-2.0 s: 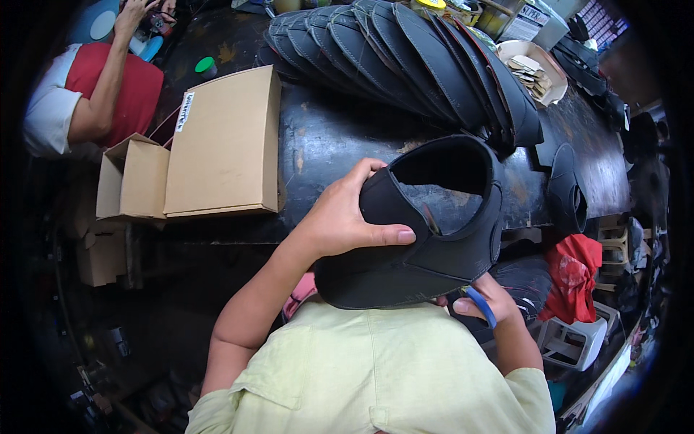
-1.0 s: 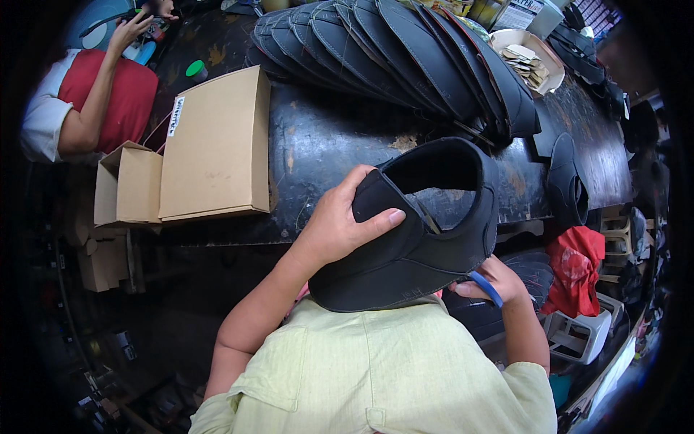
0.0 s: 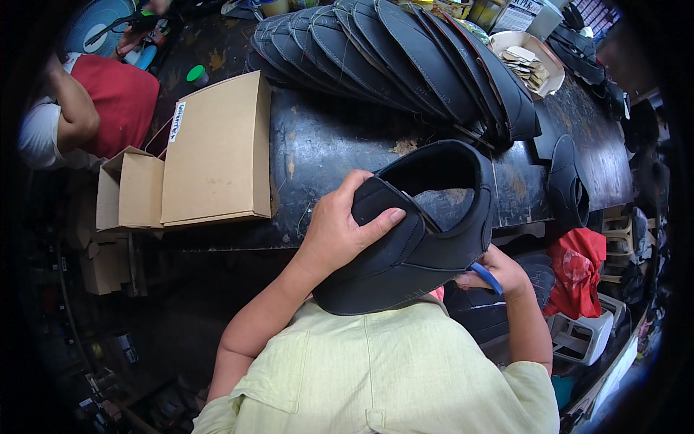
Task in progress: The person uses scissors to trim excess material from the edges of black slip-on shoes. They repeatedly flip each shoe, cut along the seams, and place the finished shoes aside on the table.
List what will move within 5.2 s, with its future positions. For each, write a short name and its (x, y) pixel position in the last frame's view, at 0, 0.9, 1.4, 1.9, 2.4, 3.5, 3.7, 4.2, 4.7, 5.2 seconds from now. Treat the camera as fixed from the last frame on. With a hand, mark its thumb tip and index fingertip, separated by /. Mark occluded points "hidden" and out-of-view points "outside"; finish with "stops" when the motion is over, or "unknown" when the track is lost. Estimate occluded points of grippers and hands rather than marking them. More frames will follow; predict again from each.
black slip-on shoe upper: (408, 233) (410, 234) (410, 235) (378, 199) (381, 195) (383, 197) (382, 196) (376, 197) (378, 192) (375, 191)
blue-handled scissors: (475, 268) (474, 262) (483, 264) (466, 193) (468, 185) (483, 183) stops
left hand: (399, 215)/(376, 187) (403, 215)/(386, 184) (404, 211)/(382, 179) (379, 172)/(344, 144) (377, 146)/(389, 132) (368, 168)/(371, 128) (364, 163)/(381, 135) (364, 162)/(368, 147) (334, 137)/(335, 120) (297, 162)/(298, 148)
right hand: (455, 283)/(443, 257) (452, 279)/(444, 251) (458, 271)/(453, 242) (478, 220)/(491, 203) (487, 203)/(491, 181) (452, 174)/(439, 148) (426, 197)/(437, 162) (424, 197)/(431, 168) (453, 147)/(428, 128) (446, 143)/(420, 126)

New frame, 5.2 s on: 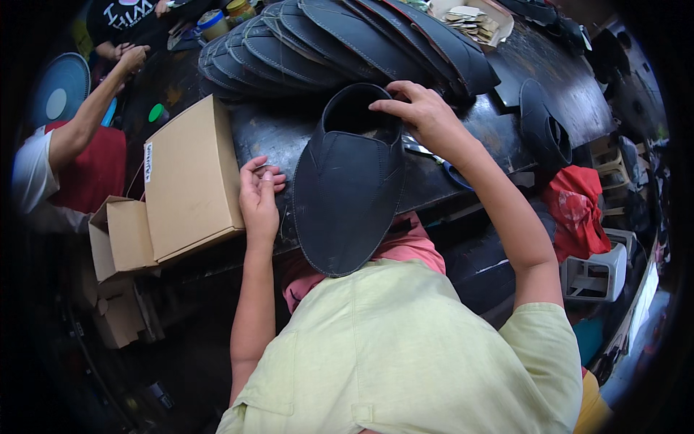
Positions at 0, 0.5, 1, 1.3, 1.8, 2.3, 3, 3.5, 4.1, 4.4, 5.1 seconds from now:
black slip-on shoe upper: (349, 180) (345, 180) (345, 180) (345, 180) (345, 180) (351, 180) (540, 118) (533, 93) (540, 107) stops
black shoe upper with red and white lining: (453, 48) (453, 48) (453, 48) (453, 48) (453, 48) (453, 48) (453, 48) (453, 48) (476, 44) outside (343, 112)
left hand: (267, 171)/(265, 157) (267, 178)/(260, 162) (268, 182)/(261, 166) (267, 182)/(260, 166) (270, 182)/(262, 166) (274, 179)/(267, 165) (276, 183)/(270, 169) (279, 182)/(274, 170) (289, 181)/(281, 169) (395, 222)/(389, 177) (288, 187)/(261, 151)
right hand: (405, 116)/(374, 106) (428, 141)/(410, 114) (548, 152)/(554, 146) (551, 160)/(555, 154) (545, 149)/(554, 133) (409, 143)/(392, 131) (543, 133)/(553, 135) (532, 103)/(547, 107) (503, 57)/(500, 62) (551, 46)/(546, 45) (456, 95)/(458, 83)

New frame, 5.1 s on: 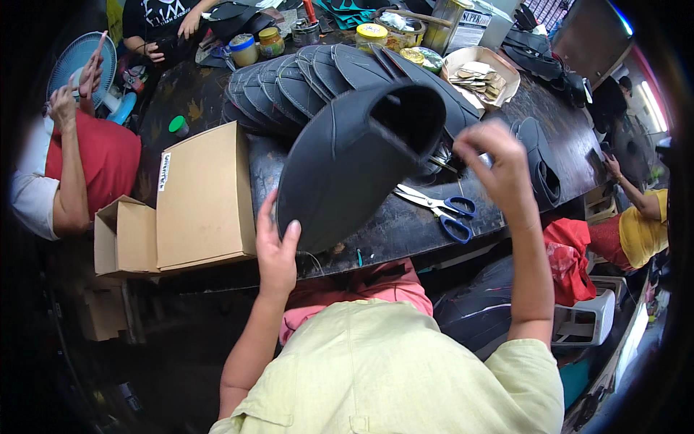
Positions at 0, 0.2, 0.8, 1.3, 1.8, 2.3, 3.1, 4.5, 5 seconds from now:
black shoe upper with red and white lining: (358, 163) (370, 191) (379, 187) (379, 188) (377, 193) (376, 194) (379, 198) (370, 206) (377, 204)
blue-handled scissors: (438, 207) (438, 207) (438, 207) (443, 219) (464, 257) (370, 286) (342, 280) (359, 277) (364, 279)
thin silver pen: (442, 164) (458, 166) (497, 173) (488, 176) stops
left hand: (299, 223)/(278, 186) (310, 238)/(295, 206) (312, 227)/(289, 192) (311, 237)/(295, 211) (320, 240)/(317, 245) (308, 246)/(309, 254) (302, 252)/(309, 262) (291, 221)/(294, 235) (305, 240)/(306, 199)
right hand: (459, 156)/(462, 145) (448, 181)/(453, 174) (504, 188)/(508, 185) (468, 220)/(472, 198) (477, 279)/(485, 268) (391, 304)/(405, 297) (353, 306)/(370, 292) (371, 304)/(383, 290) (371, 309)/(385, 290)

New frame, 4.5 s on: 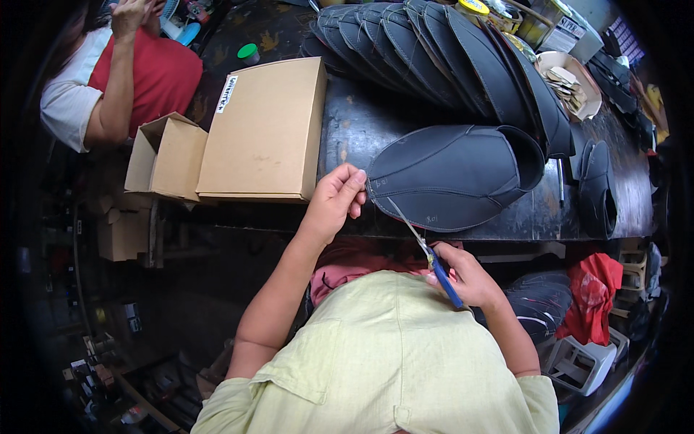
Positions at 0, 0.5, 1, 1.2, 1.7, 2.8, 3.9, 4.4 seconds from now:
black shoe upper with red and white lining: (453, 177) (460, 177) (440, 169) (423, 172) (430, 185) (426, 170) (406, 189) (409, 201)
blue-handled scissors: (426, 250) (420, 252) (533, 254) (532, 236) (532, 207) (519, 127) (460, 253) (462, 266)
left hand: (361, 172)/(360, 187) (372, 195)/(388, 152) (352, 166)/(361, 164) (351, 185)/(358, 185) (349, 194)/(359, 178) (358, 182)/(350, 145) (351, 154)/(372, 128) (426, 216)/(409, 206)
right hand: (421, 280)/(434, 269) (421, 285)/(437, 269) (538, 305)/(518, 279) (522, 254)/(535, 253) (532, 232)/(559, 219) (509, 157)/(530, 146) (460, 272)/(462, 277) (468, 277)/(464, 295)

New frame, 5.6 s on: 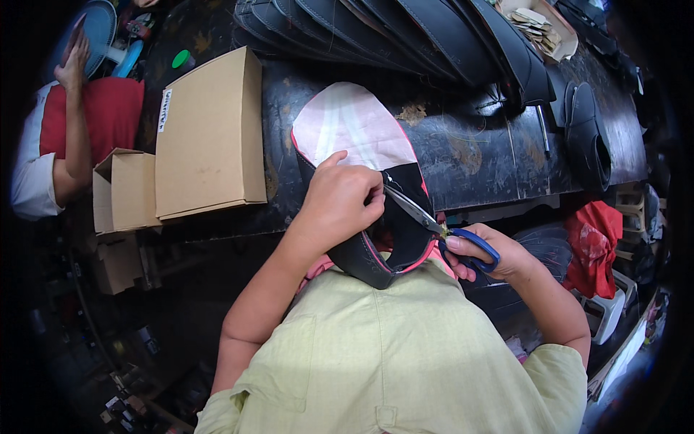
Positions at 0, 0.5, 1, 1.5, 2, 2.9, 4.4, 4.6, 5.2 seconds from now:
black shoe upper with red and white lining: (367, 182) (375, 178) (394, 180) stops
blue-handled scissors: (442, 231) (528, 210) (491, 217) (483, 219) (476, 199) (479, 200) (448, 181) (449, 179) (446, 173)
left hand: (375, 199)/(368, 194) (425, 243)/(425, 225) (418, 162)/(423, 153) (423, 175)/(424, 164) (418, 182)/(422, 172) (407, 176)/(413, 169) (417, 164)/(415, 159) (416, 166)/(415, 161) (417, 149)/(416, 146)
right hand: (446, 239)/(452, 264) (517, 230)/(533, 225) (496, 228)/(509, 215) (480, 213)/(494, 200) (472, 201)/(483, 186) (482, 214)/(495, 201) (487, 209)/(490, 187) (491, 207)/(494, 188) (487, 199)/(486, 184)

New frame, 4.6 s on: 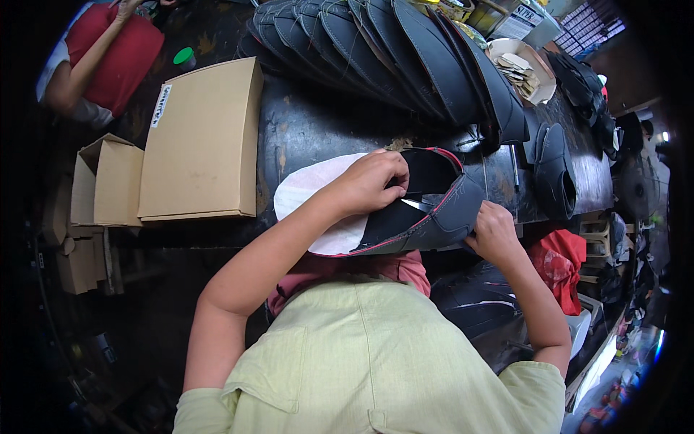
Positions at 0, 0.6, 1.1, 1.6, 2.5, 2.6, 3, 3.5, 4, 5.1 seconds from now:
black shoe upper with red and white lining: (380, 205) (381, 204) (382, 208) (355, 188) (348, 192) (347, 193) (344, 200) (342, 201) (343, 207) (348, 196)
blue-handled scissors: (425, 207) (423, 202) (433, 221) (396, 241) (395, 254) (396, 251) (385, 238) (390, 236) (386, 243) (406, 237)
left hand: (398, 194)/(397, 189) (406, 178)/(405, 175) (362, 280)/(354, 248) (308, 209)/(307, 178) (342, 228)/(346, 207) (341, 229)/(348, 215) (339, 237)/(345, 230) (342, 230)/(342, 221) (343, 237)/(345, 230) (328, 207)/(330, 201)
right hand: (463, 234)/(467, 217) (460, 227)/(460, 214) (443, 258)/(439, 240) (407, 268)/(409, 278) (422, 273)/(410, 290) (428, 267)/(412, 291) (421, 276)/(411, 272) (428, 284)/(408, 270) (424, 286)/(403, 272) (432, 253)/(430, 272)

